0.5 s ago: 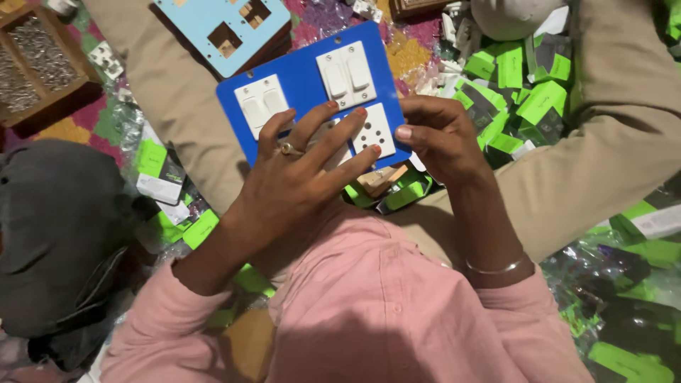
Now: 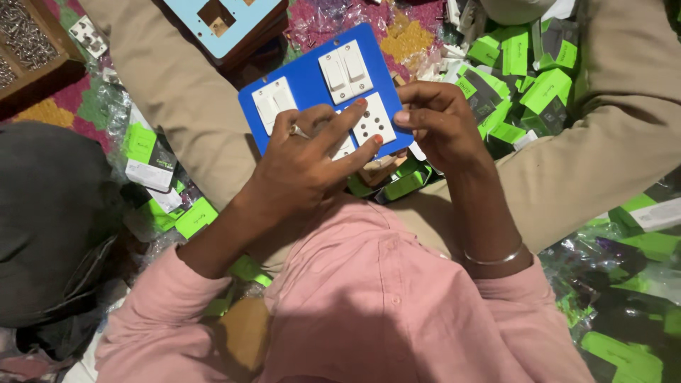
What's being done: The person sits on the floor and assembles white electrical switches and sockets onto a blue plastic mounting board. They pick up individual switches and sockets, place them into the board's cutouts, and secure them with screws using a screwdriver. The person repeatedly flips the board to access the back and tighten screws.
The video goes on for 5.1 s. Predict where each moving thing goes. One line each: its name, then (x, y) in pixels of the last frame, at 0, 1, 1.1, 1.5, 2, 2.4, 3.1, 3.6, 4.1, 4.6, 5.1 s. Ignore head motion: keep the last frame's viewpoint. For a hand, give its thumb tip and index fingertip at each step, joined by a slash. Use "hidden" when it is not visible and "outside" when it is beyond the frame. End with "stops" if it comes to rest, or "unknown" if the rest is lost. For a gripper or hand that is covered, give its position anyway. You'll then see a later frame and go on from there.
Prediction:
blue switch board with white switches and sockets: (325, 103) (389, 180) (386, 185) (384, 201) (378, 199) (376, 192) (365, 151) (366, 147) stops
left hand: (348, 174)/(380, 140) (360, 191)/(377, 150) (357, 197)/(372, 154) (351, 210)/(371, 170) (347, 210)/(366, 171) (348, 201)/(365, 155) (334, 161)/(348, 118) (337, 157)/(349, 113) stops
right hand: (405, 118)/(391, 105) (415, 58)/(425, 59) (417, 50)/(425, 47) outside outside outside (383, 131)/(387, 105) (385, 126)/(384, 108) (388, 127)/(388, 115) (387, 128)/(392, 113) (384, 134)/(395, 122)

